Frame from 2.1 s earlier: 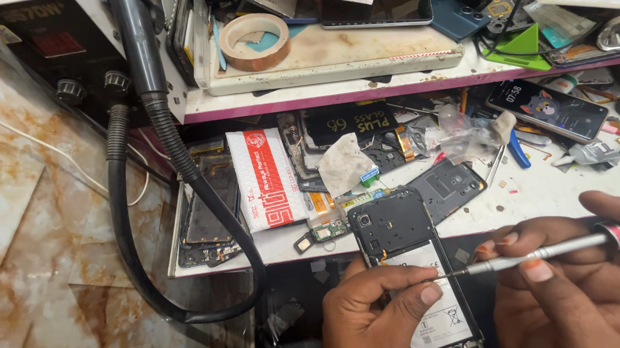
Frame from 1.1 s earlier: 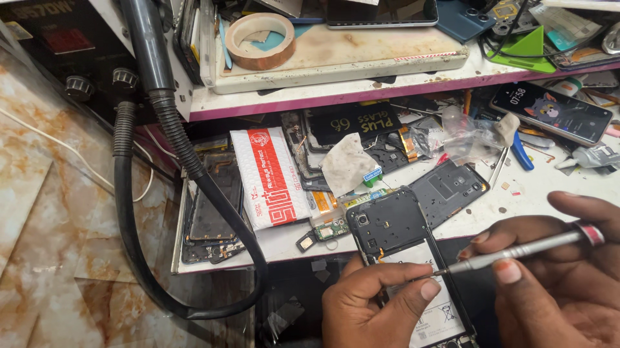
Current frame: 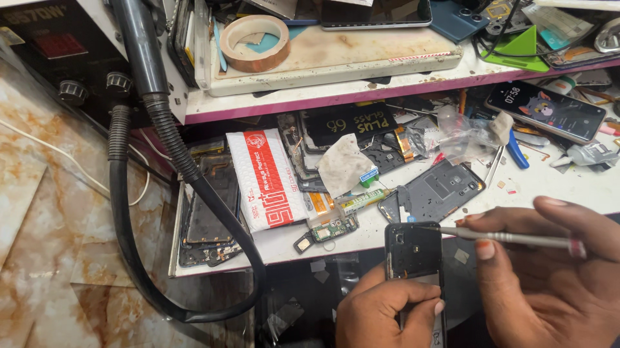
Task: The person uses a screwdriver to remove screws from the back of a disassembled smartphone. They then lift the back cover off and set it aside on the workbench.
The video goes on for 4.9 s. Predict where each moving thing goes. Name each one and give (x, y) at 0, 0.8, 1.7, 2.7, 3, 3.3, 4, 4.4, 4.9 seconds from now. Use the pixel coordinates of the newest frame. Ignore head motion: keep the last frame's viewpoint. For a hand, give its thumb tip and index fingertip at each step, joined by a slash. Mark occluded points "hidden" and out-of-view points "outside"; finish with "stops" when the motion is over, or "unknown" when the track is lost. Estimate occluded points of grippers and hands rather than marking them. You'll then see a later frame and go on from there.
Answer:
opened smartphone with white Tecno battery: (416, 293) (423, 302) (405, 284) (400, 285) (399, 287) (408, 291) (413, 295) (401, 294) (392, 299)
silver precision screwdriver with red cap: (509, 238) (497, 225) (516, 236) (491, 254) (544, 216) (531, 219) (504, 221) (481, 227) (474, 223)
left hand: (434, 307)/(436, 290) (437, 317)/(440, 305) (421, 298)/(414, 277) (429, 306)/(409, 275) (414, 303)/(409, 279) (418, 306)/(416, 282) (424, 311)/(425, 285) (420, 308)/(417, 287) (409, 318)/(405, 297)
right hand: (485, 241)/(549, 199) (473, 234)/(499, 207) (499, 234)/(572, 177) (473, 263)/(532, 194) (512, 218)/(596, 170) (502, 222)/(578, 177) (481, 226)/(546, 177) (464, 230)/(482, 208) (456, 224)/(470, 213)

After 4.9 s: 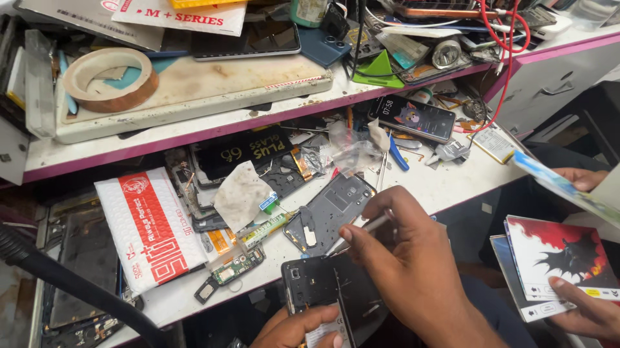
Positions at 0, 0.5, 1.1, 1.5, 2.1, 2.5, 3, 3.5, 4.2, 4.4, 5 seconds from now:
opened smartphone with white Tecno battery: (319, 319) (314, 316) (304, 306) (285, 321) (270, 306) (276, 298) (272, 300) (282, 300) (271, 299) (268, 298) (300, 315)
silver precision screwdriver with red cap: (360, 232) (351, 232) (372, 259) (366, 233) (362, 212) (352, 209) (350, 211) (337, 244) (333, 248) (334, 249) (346, 245)
left hand: (336, 334)/(332, 313) (339, 332)/(334, 310) (314, 318)/(309, 294) (299, 327)/(292, 290) (276, 308)/(273, 284) (281, 302)/(279, 277) (278, 305)/(274, 276) (296, 304)/(288, 279) (290, 302)/(285, 292) (289, 304)/(283, 288) (319, 322)/(315, 308)
right hand: (345, 237)/(356, 223) (335, 243)/(345, 212) (339, 276)/(333, 208) outside/(286, 308) (360, 214)/(371, 179) (351, 211)/(359, 193) (347, 213)/(353, 192) (348, 236)/(352, 201) (342, 245)/(343, 204) (335, 257)/(343, 215) (335, 254)/(366, 197)

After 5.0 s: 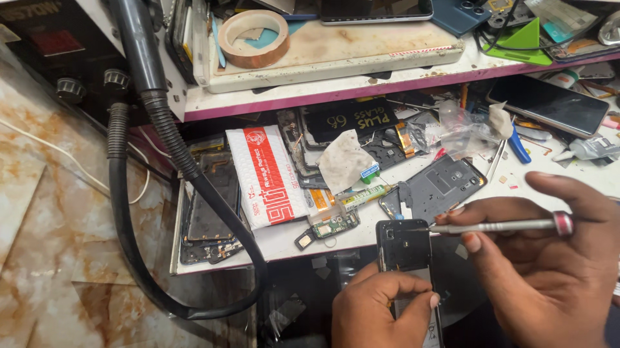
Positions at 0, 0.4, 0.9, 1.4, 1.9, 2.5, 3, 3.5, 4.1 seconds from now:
opened smartphone with white Tecno battery: (410, 288) (412, 290) (414, 293) (397, 296) (398, 302) (414, 297) (405, 271) (409, 271) (410, 275)
silver precision screwdriver with red cap: (494, 227) (476, 233) (468, 240) (471, 241) (473, 239) (474, 229) (506, 234) (500, 236) (511, 235)
left hand: (430, 300)/(427, 286) (431, 304)/(431, 290) (430, 311)/(429, 293) (418, 318)/(413, 311) (420, 323)/(414, 310) (431, 310)/(425, 303) (429, 290)/(416, 277) (431, 292)/(421, 280) (438, 297)/(419, 260)
right hand: (475, 235)/(535, 178) (460, 245)/(506, 187) (459, 261)/(490, 203) (458, 253)/(468, 227) (456, 242)/(466, 223) (460, 236)/(497, 176) (510, 231)/(552, 182) (499, 231)/(542, 176) (498, 232)/(558, 187)

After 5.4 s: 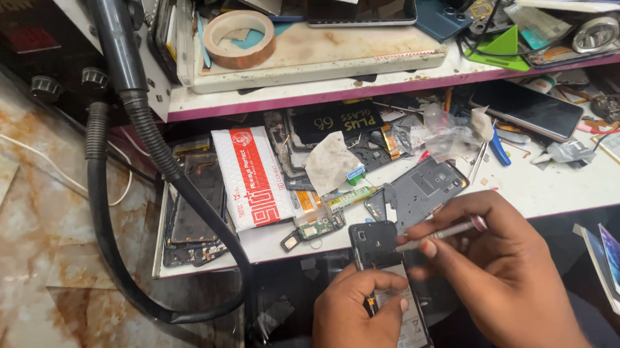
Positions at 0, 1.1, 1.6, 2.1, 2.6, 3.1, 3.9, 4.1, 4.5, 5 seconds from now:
opened smartphone with white Tecno battery: (387, 285) (378, 276) (355, 257) (348, 254) (352, 238) (318, 223) (332, 219) (332, 219) (334, 214) (344, 212)
silver precision screwdriver with red cap: (438, 235) (424, 228) (425, 179) (433, 194) (482, 217) (478, 226) (452, 236) (450, 236) (438, 234) (441, 254)
small black speaker cover with silver patch: (385, 206) (385, 206) (383, 214) (425, 207) (463, 211) (439, 235) (391, 260) (389, 259) (381, 261) (392, 265)
left hand: (402, 303)/(402, 280) (388, 297)/(382, 280) (362, 269)/(353, 253) (356, 275)/(338, 239) (362, 274)/(264, 211) (339, 263)/(275, 204) (352, 290)/(285, 198) (359, 284)/(284, 197) (364, 282)/(276, 200) (364, 289)/(291, 198)
right hand: (431, 244)/(444, 222) (422, 239)/(443, 185) (385, 208)/(406, 210) (431, 179)/(418, 189) (497, 193)/(473, 195) (464, 214)/(458, 197) (414, 241)/(415, 229) (409, 244)/(414, 226) (404, 242)/(407, 222) (420, 239)/(416, 246)

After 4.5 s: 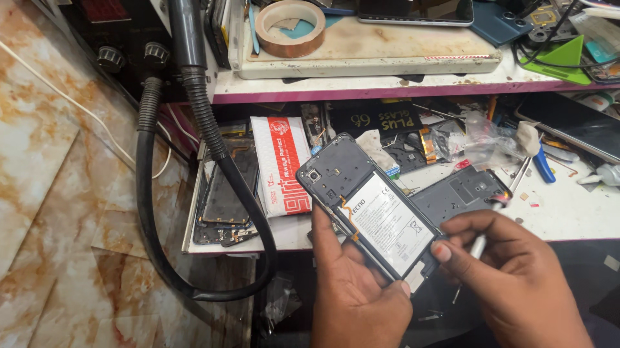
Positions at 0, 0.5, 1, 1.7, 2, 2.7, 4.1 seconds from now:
opened smartphone with white Tecno battery: (371, 213) (381, 212) (377, 216) (370, 210) (375, 217) (369, 219) (352, 223)
silver precision screwdriver with red cap: (479, 246) (478, 267) (482, 266) (474, 265) (480, 269) (579, 197) (496, 203)
small black speaker cover with silver patch: (422, 266) (430, 272) (433, 272) (425, 265) (429, 270) (424, 268) (408, 265)
left hand: (401, 284)/(316, 191) (400, 292)/(329, 191) (416, 282)/(328, 188) (402, 280)/(320, 193) (412, 279)/(326, 188) (398, 282)/(319, 195) (399, 278)/(395, 240)
right hand: (441, 250)/(444, 230) (457, 249)/(450, 256) (455, 257)/(450, 258) (455, 255)/(442, 254) (453, 254)/(446, 258) (540, 208)/(555, 159) (489, 210)/(549, 156)

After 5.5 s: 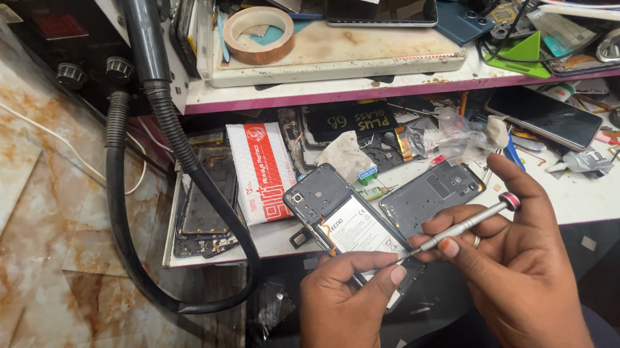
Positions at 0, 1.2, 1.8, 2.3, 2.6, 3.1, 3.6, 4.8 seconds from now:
opened smartphone with white Tecno battery: (353, 235) (352, 233) (353, 234) (354, 234) (341, 230) (334, 229) (327, 229) (322, 226)
silver precision screwdriver with red cap: (457, 229) (456, 228) (457, 228) (458, 227) (463, 238) (436, 254) (422, 271) (423, 269)
small black speaker cover with silver patch: (408, 278) (407, 278) (408, 277) (408, 277) (391, 274) (385, 268) (379, 264) (377, 259)
left hand: (400, 272)/(393, 259) (399, 270)/(392, 252) (400, 272)/(392, 252) (400, 275)/(393, 255) (379, 253)/(382, 245) (366, 248)/(377, 243) (361, 246)/(372, 243) (364, 252)/(365, 244)
right hand: (453, 240)/(492, 160) (448, 241)/(489, 161) (447, 242)/(492, 160) (452, 239)/(498, 155) (451, 254)/(509, 168) (425, 278)/(473, 185) (417, 291)/(428, 227) (411, 281)/(419, 247)

